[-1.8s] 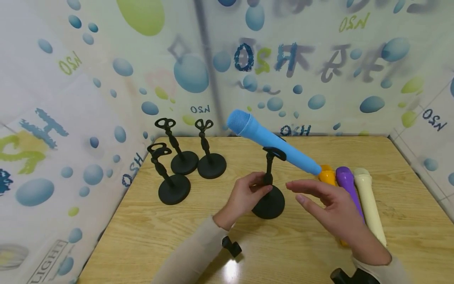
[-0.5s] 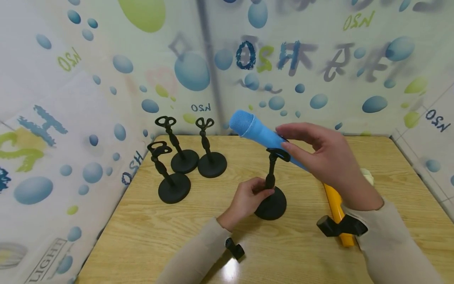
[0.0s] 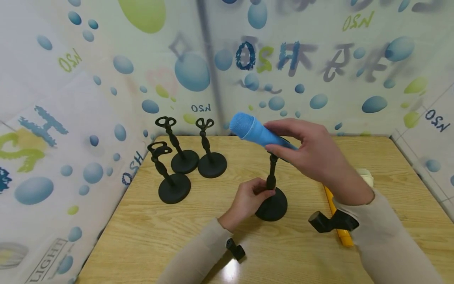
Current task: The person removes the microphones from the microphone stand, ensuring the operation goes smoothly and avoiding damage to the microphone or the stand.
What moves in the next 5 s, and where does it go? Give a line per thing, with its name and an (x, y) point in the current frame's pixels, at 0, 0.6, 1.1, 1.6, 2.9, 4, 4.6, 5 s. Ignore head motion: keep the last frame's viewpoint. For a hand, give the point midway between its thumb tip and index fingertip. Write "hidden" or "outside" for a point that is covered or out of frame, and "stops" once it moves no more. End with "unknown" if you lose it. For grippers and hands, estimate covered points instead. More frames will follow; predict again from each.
blue microphone: (275, 143) (273, 141) (272, 141) (269, 141) (251, 134) (245, 133) (238, 129) (229, 126)
right hand: (264, 137) (257, 136) (254, 137) (250, 136) (231, 128) (220, 127) (214, 123) (203, 122)

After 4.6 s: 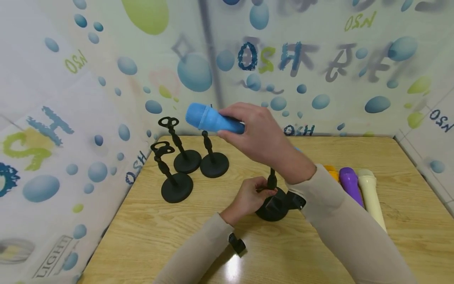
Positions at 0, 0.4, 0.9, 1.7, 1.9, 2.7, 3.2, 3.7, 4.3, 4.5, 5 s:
blue microphone: (240, 129) (230, 126) (222, 127) (231, 129) (247, 129) (294, 135) (313, 142) (330, 156) (353, 176) (363, 184) (383, 200)
right hand: (215, 123) (205, 122) (193, 125) (201, 128) (216, 126) (263, 128) (286, 131) (309, 140) (336, 156) (348, 161) (376, 177)

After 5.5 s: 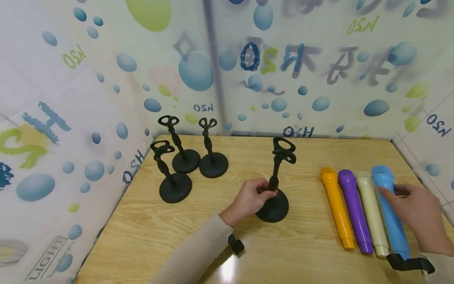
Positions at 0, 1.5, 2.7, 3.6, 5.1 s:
right hand: (388, 188) (389, 197) (375, 187) (325, 178) (275, 181)

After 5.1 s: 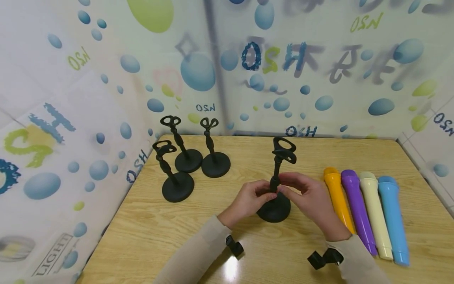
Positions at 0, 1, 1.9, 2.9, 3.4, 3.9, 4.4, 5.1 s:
black microphone stand: (275, 183) (275, 184) (276, 185) (276, 191) (275, 191) (275, 191) (267, 191) (242, 187)
left hand: (275, 192) (275, 193) (275, 195) (275, 194) (275, 196) (275, 194) (267, 194) (243, 189)
right hand: (276, 181) (270, 181) (270, 179) (272, 182) (271, 181) (276, 181) (274, 182) (259, 183)

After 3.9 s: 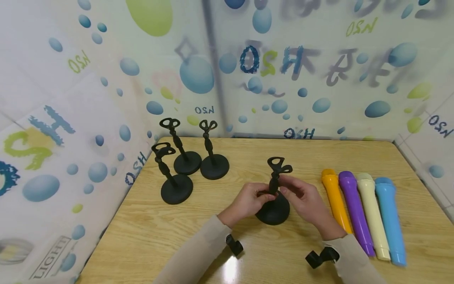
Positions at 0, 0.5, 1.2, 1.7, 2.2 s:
black microphone stand: (273, 192) (265, 192) (241, 188) (222, 184) (208, 181)
left hand: (273, 195) (265, 195) (241, 191) (222, 187) (208, 182)
right hand: (275, 182) (272, 184) (257, 185) (251, 187) (248, 189)

